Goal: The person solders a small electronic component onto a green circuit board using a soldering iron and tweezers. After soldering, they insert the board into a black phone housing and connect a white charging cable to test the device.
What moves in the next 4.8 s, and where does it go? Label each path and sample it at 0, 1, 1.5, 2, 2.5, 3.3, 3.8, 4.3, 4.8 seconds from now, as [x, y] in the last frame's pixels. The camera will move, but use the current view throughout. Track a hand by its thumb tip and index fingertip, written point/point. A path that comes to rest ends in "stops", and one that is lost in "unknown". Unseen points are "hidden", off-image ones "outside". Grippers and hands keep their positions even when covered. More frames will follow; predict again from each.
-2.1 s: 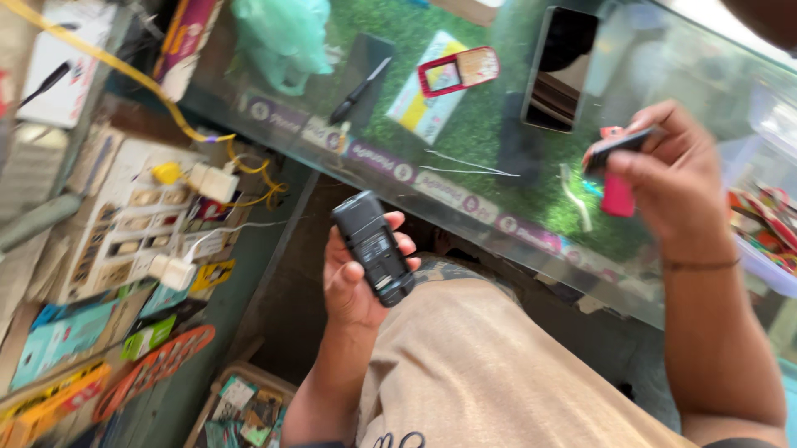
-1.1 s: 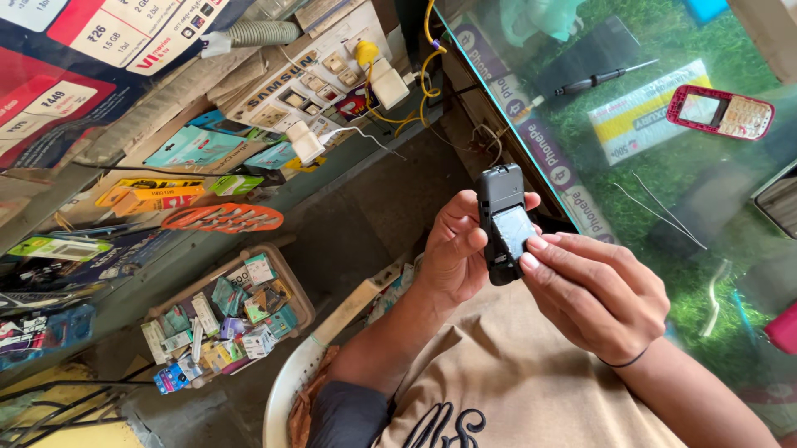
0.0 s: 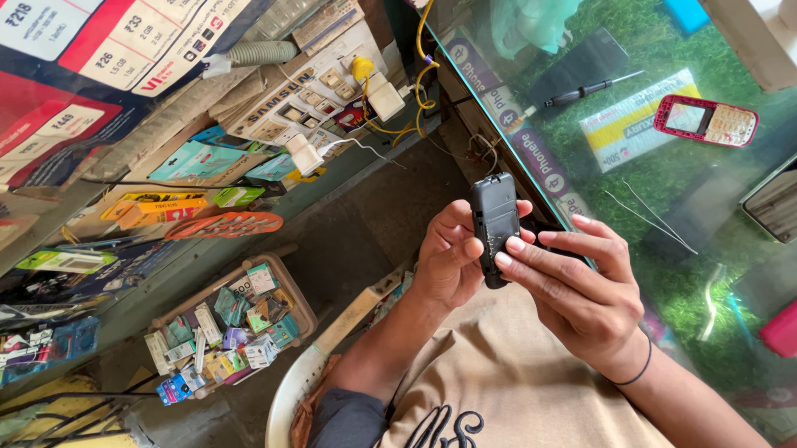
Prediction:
black keypad phone with exposed circuit board: [496, 227] [497, 200] [503, 206] [496, 203] [511, 200] [532, 223] [553, 259] [560, 274] [559, 282]
white charging cable: [365, 147] [365, 147] [365, 147] [365, 147] [365, 147] [358, 166] [371, 232] [375, 236] [353, 213]
left hand: [470, 245]/[482, 229] [502, 219]/[494, 211] [504, 226]/[492, 216] [485, 231]/[478, 215] [358, 157]/[331, 132] [394, 199]/[388, 194] [416, 337]/[413, 339] [416, 349]/[413, 354] [379, 246]/[393, 236]
right hand: [522, 268]/[504, 257] [513, 231]/[514, 212] [516, 230]/[514, 216] [500, 225]/[500, 214] [509, 219]/[510, 208] [524, 242]/[525, 224] [537, 270]/[546, 248] [547, 269]/[556, 252] [561, 271]/[565, 254]

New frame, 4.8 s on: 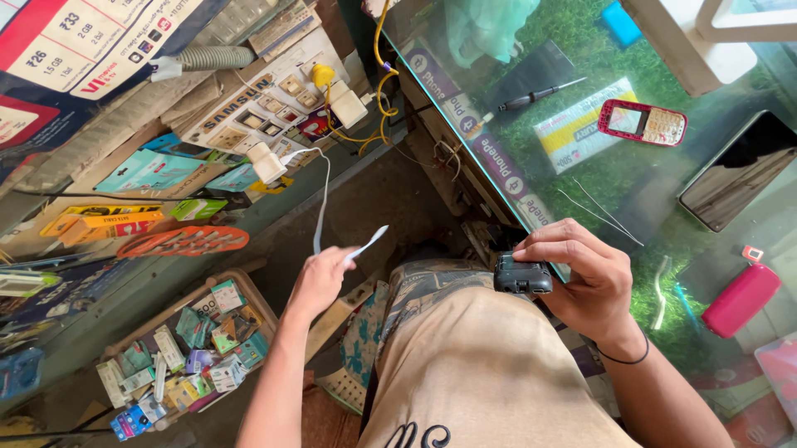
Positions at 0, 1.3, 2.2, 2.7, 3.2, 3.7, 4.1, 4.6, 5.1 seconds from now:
black keypad phone with exposed circuit board: [522, 276] [529, 272] [543, 298] [534, 297] [530, 296] [526, 296] [529, 299] [523, 293] [501, 246]
white charging cable: [320, 221] [379, 184] [414, 186] [411, 184] [410, 175] [414, 173] [418, 177] [417, 180] [423, 165]
left hand: [349, 254]/[362, 243] [469, 275]/[472, 255] [502, 307]/[522, 302] [498, 301]/[519, 292] [491, 304]/[511, 291] [493, 301]/[513, 284] [497, 301]/[517, 285] [482, 274]/[502, 268] [458, 215]/[461, 182]
right hand: [524, 266]/[525, 249] [538, 269]/[538, 249] [546, 295]/[541, 280] [543, 301]/[538, 277] [541, 301]/[536, 277] [548, 302]/[540, 278] [550, 305]/[542, 278] [541, 301]/[536, 276] [516, 255]/[508, 239]

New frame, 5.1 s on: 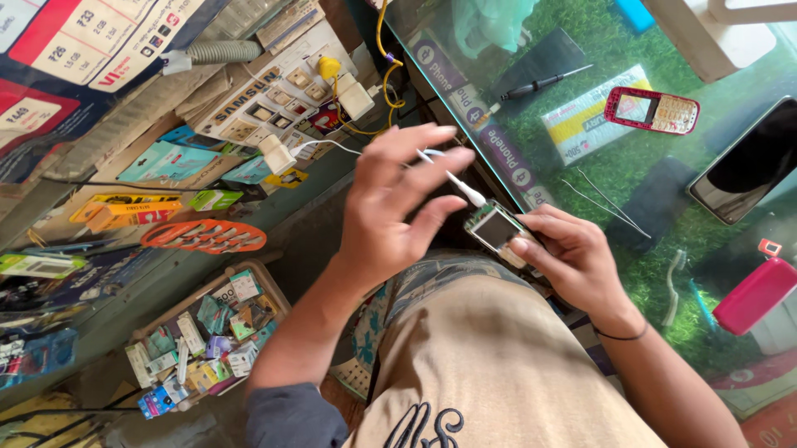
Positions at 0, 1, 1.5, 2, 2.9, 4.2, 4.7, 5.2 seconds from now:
black keypad phone with exposed circuit board: [501, 235] [479, 210] [480, 213] [483, 213] [484, 214] [482, 217] [475, 231] [483, 220]
left hand: [451, 201]/[451, 169] [476, 230]/[470, 207] [475, 232]/[473, 211] [483, 234]/[478, 217] [484, 235]/[478, 219] [487, 239]/[465, 197] [483, 251]/[477, 201] [493, 250]/[467, 197]
right hand: [515, 245]/[509, 228] [490, 229]/[482, 217] [488, 231]/[486, 221] [491, 232]/[490, 222] [493, 232]/[491, 227] [488, 234]/[498, 224] [481, 258]/[491, 237] [491, 241]/[498, 224]

